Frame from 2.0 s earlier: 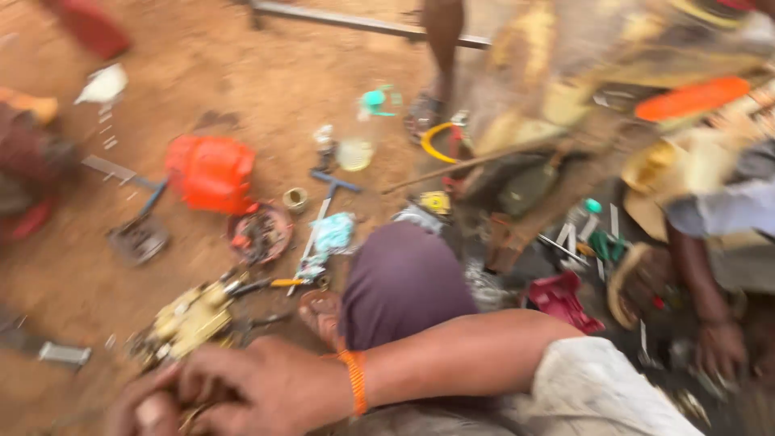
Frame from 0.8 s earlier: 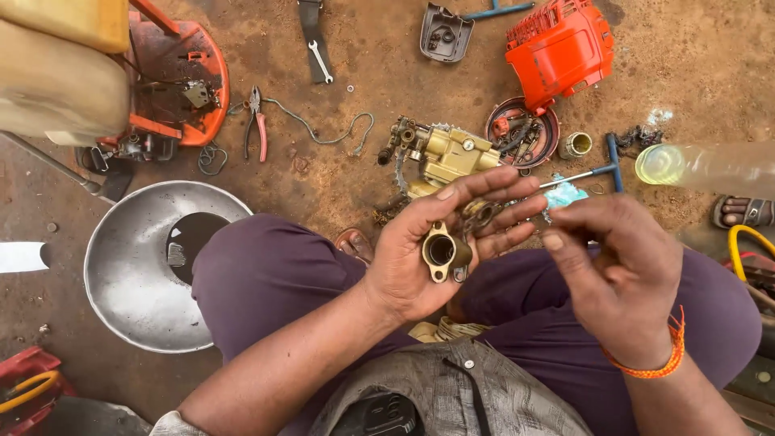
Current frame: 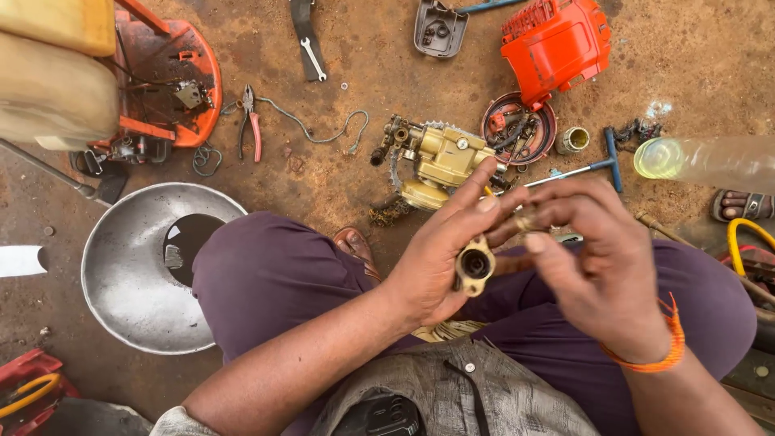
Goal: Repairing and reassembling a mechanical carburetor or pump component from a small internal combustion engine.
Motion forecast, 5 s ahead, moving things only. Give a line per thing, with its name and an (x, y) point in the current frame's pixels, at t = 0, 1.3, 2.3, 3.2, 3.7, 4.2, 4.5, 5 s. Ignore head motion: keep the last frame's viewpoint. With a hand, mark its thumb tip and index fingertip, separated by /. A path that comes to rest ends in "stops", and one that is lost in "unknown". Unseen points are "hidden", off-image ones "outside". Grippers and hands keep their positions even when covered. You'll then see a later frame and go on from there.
small brass flanged valve housing: (476, 263) (480, 233) (495, 259) (450, 208) (446, 178) (463, 164) (481, 158) (492, 180)
left hand: (491, 202)/(504, 159) (470, 187)/(490, 189) (492, 224)/(509, 228) (469, 197)/(477, 201) (455, 158)/(449, 146) (468, 161)/(463, 137) (489, 169)/(480, 140) (502, 186)/(496, 162)
right hand: (532, 237)/(537, 227) (462, 276)/(509, 206) (480, 268)/(525, 243) (496, 270)/(495, 233) outside (578, 148)/(585, 131) (564, 140)/(566, 137) (611, 125)/(610, 91)

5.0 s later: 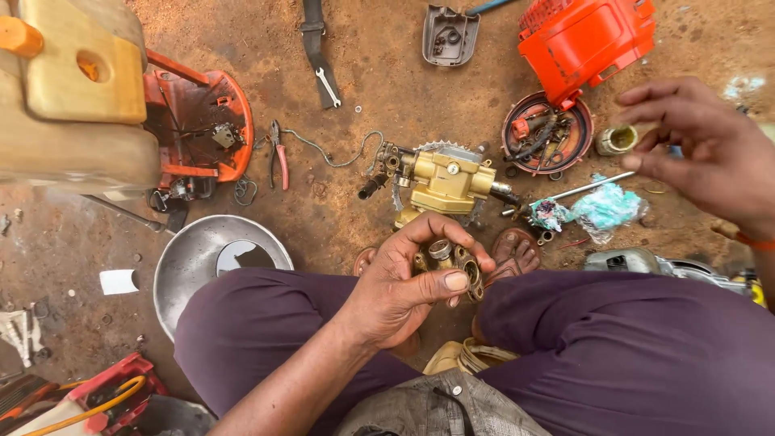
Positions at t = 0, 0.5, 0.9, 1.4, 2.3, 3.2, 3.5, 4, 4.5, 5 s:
small brass flanged valve housing: (451, 266) (427, 362) (416, 393) (418, 361) outside (700, 185) (534, 171) (510, 217) (504, 213) (513, 210)
gold pump body: (448, 180) (448, 180) (448, 180) (448, 180) (448, 180) (448, 180) (448, 180) (447, 191) (449, 195) (455, 197)
left hand: (457, 277)/(459, 242) (433, 390)/(444, 350) (425, 415)/(433, 371) (428, 413)/(427, 383) outside/(480, 377) (526, 300)/(523, 192) (444, 243)/(454, 140) (455, 231)/(463, 151) (454, 235)/(467, 158) (457, 239)/(473, 160)
right hand: (627, 163)/(622, 124) (529, 381)/(466, 389) (522, 403)/(474, 419) (472, 382)/(440, 370) outside/(609, 421) (683, 152)/(723, 101) (524, 196)/(533, 163) (500, 208)/(506, 176) (490, 201)/(497, 175) (534, 167)/(497, 166)

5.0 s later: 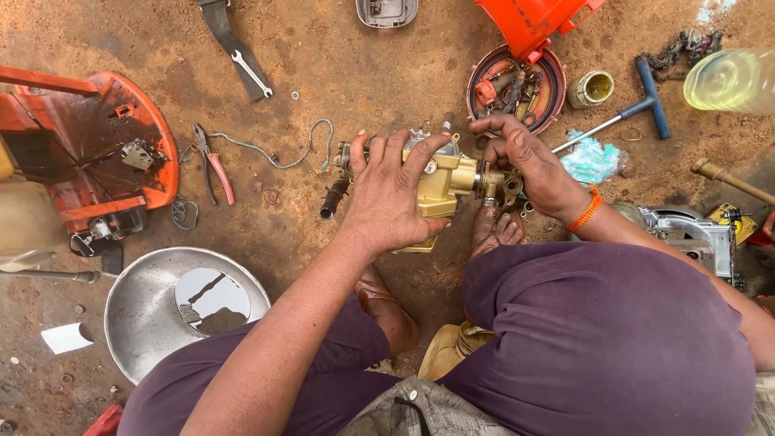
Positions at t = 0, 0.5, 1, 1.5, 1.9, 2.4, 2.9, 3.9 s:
small brass flanged valve housing: (499, 185) (489, 181) (487, 179) (485, 178) (481, 181) (484, 178) (479, 173) (479, 162)
right hand: (516, 134)/(474, 131) (526, 119)/(475, 119) (499, 154)/(471, 99) (504, 109)/(458, 123) (480, 130)/(459, 128) (478, 206)/(464, 177) (461, 194)/(468, 163) (460, 185)/(452, 150)

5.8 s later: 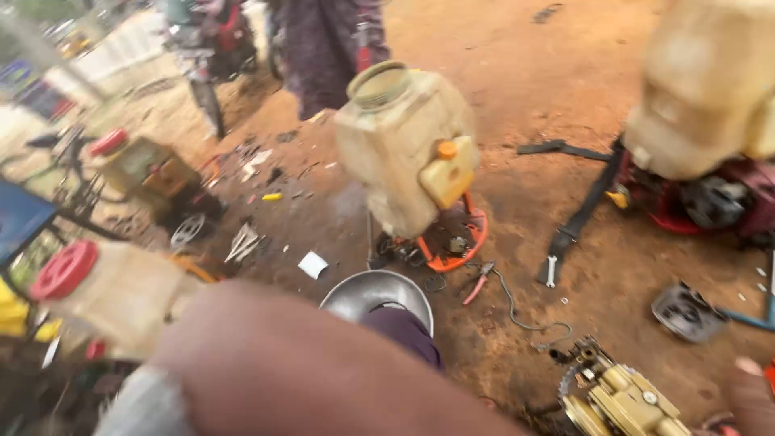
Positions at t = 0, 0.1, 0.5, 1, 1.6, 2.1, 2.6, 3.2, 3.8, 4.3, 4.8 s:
small brass flanged valve housing: hidden hidden (655, 411) (666, 428) outside outside outside outside outside outside outside
gold pump body: (624, 406) (624, 406) (612, 374) (620, 378) (612, 370) (646, 364) stops
right hand: (687, 424)/(696, 412) (672, 408)/(682, 397) (643, 414)/(649, 399) (654, 420)/(666, 408) outside unknown

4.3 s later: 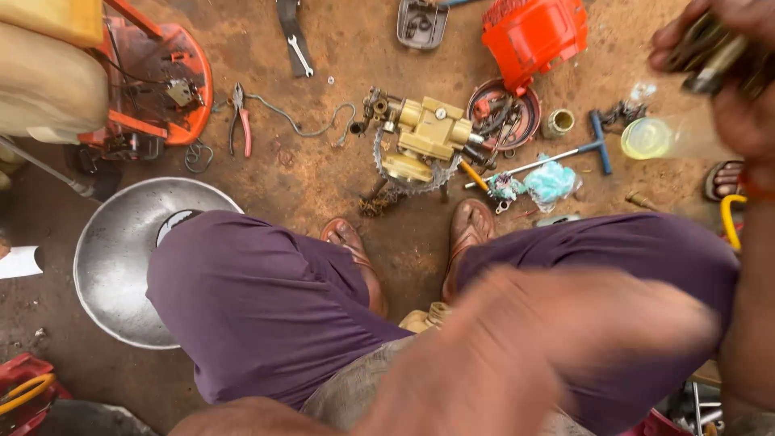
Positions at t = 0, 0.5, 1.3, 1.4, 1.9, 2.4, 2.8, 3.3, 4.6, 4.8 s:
small brass flanged valve housing: (714, 55) (522, 107) (489, 148) (482, 150) (481, 145) (478, 139) (482, 143) (478, 145) (471, 149) (473, 151)
right hand: (728, 33)/(701, 40) (516, 84)/(515, 86) (485, 129)/(484, 132) (481, 129)/(482, 132) (485, 115)/(487, 114) (503, 95)/(481, 106) (501, 97)/(472, 115) (485, 157)/(475, 143) (458, 127)/(459, 135) (461, 129)/(460, 137)

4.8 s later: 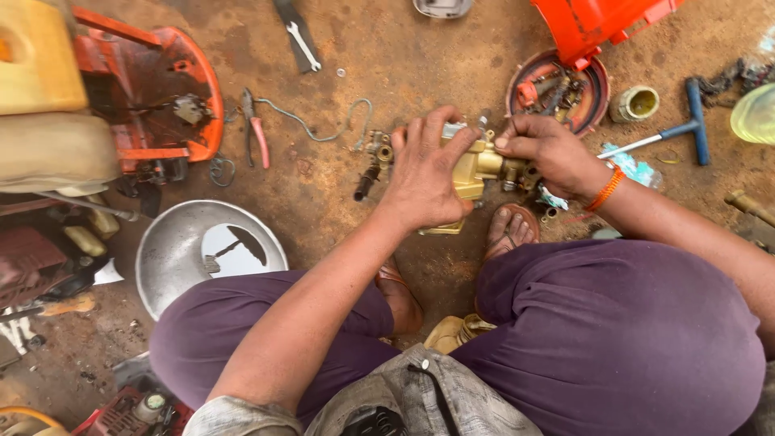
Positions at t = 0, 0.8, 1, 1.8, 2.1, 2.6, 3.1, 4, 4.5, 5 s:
small brass flanged valve housing: (517, 170) (515, 158) (515, 154) (545, 128) (514, 157) (514, 124) (503, 139) (526, 151) (519, 156) (507, 151)
gold pump body: (460, 167) (459, 181) (461, 178) (446, 163) (444, 161) (446, 153) (454, 166) (460, 155) stops
left hand: (463, 205)/(478, 135) (467, 212)/(474, 140) (464, 210)/(473, 141) (450, 201)/(456, 128) (446, 196)/(453, 124) (456, 189)/(449, 114) (462, 203)/(460, 129) (460, 189)/(467, 121) (457, 192)/(470, 129) (462, 194)/(464, 127)
right hand: (500, 143)/(500, 150) (496, 169)/(497, 146) (493, 170)/(499, 142) (544, 110)/(541, 98) (515, 139)/(509, 132) (499, 133)/(496, 122) (488, 145)/(497, 116) (565, 77)/(491, 111) (560, 90)/(499, 105) (533, 91)/(504, 97)

